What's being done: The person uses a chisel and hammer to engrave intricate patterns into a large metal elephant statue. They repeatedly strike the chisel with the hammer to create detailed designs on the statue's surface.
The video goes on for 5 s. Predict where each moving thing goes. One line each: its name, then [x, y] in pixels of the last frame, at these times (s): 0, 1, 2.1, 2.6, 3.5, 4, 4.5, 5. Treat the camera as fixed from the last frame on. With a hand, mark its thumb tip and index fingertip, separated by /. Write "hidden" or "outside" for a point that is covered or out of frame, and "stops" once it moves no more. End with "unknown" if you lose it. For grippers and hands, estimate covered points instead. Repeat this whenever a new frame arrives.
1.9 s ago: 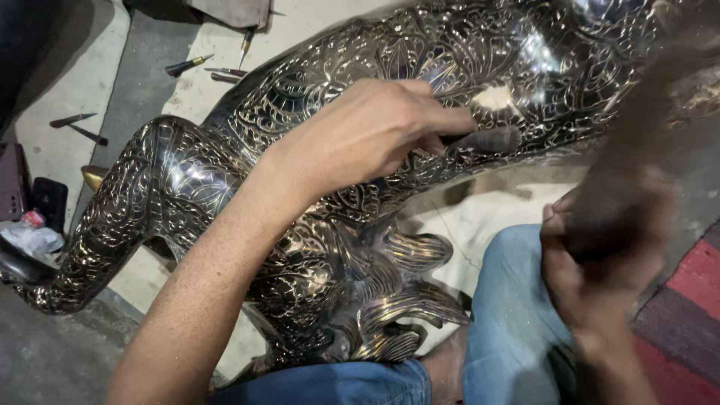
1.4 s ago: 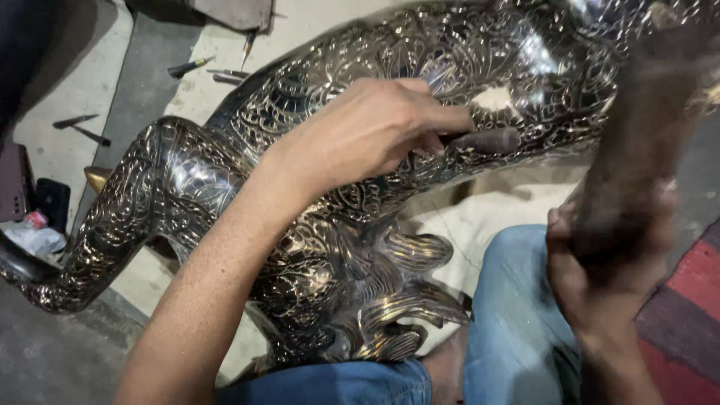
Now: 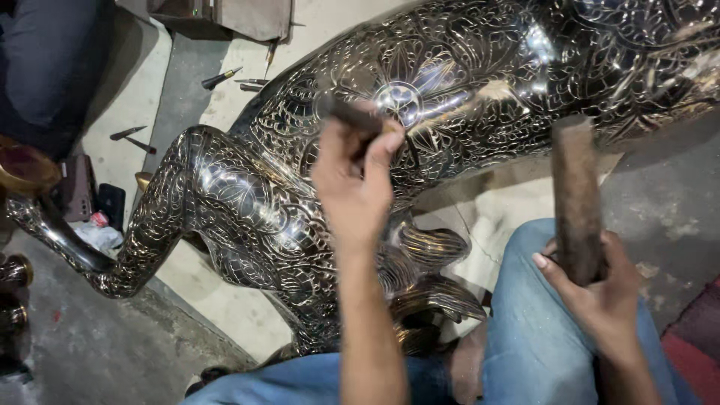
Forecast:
small metal chisel: [358, 117] hidden hidden hidden [342, 182] [339, 157] [335, 139] [352, 141]
wooden mallet stick: [577, 200] [430, 196] [382, 203] [393, 194] [485, 164] [715, 304] [665, 242] [603, 164]
left hand: [387, 138]/[377, 116] [419, 174]/[401, 151] [412, 166]/[402, 151] [413, 166]/[397, 151] [378, 159]/[370, 157] [368, 143]/[353, 137] [361, 123]/[344, 110] [394, 131]/[377, 118]
right hand: [542, 259]/[567, 247] [522, 212]/[438, 202] [475, 197]/[396, 206] [503, 182]/[404, 184] [582, 215]/[565, 153] [658, 341]/[674, 320] [668, 279]/[687, 260] [676, 131]/[709, 102]

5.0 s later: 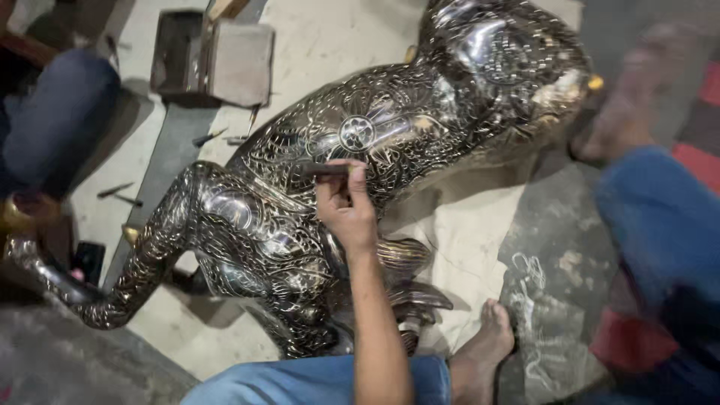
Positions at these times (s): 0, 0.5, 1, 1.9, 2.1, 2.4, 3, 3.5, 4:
small metal chisel: [325, 169] [370, 165] [371, 188] hidden hidden hidden hidden [373, 194] hidden
wooden mallet stick: [521, 178] [448, 110] [384, 147] [383, 160] [384, 160] [360, 171] [381, 175] [397, 156] [378, 189]
left hand: [358, 158]/[344, 150] [387, 156]/[375, 142] [377, 166]/[369, 157] [378, 186]/[375, 171] [373, 181]/[372, 172] [382, 172]/[376, 166] [385, 178]/[372, 166] [377, 176]/[374, 172] [395, 176]/[384, 163]
right hand: [557, 145]/[575, 127] [485, 172]/[496, 138] [469, 166]/[463, 114] [434, 159]/[417, 112] [429, 157]/[413, 113] [438, 165]/[429, 123] [439, 170]/[434, 123] [467, 150]/[453, 116] [443, 161]/[432, 120]

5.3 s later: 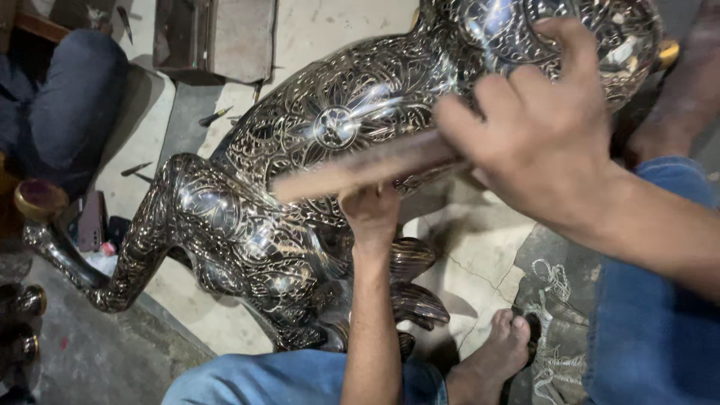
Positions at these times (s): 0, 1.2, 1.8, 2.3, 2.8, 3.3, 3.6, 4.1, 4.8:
wooden mallet stick: [380, 162] [381, 186] [395, 169] [366, 164] [342, 211] [319, 239] [356, 206] [317, 261] [334, 210]
left hand: [398, 149]/[388, 137] [409, 164]/[399, 150] [384, 156]/[386, 150] [390, 174]/[376, 169] [401, 175]/[375, 167] [405, 177]/[377, 167] [407, 177]/[377, 166] [420, 180]/[389, 165] [423, 172]/[393, 143]
right hand: [456, 138]/[459, 117] [456, 153]/[445, 112] [467, 145]/[462, 115] [471, 151]/[445, 114] [388, 128]/[364, 109] [380, 144]/[362, 134] [387, 146]/[363, 126] [370, 152]/[357, 151] [356, 156]/[356, 146]

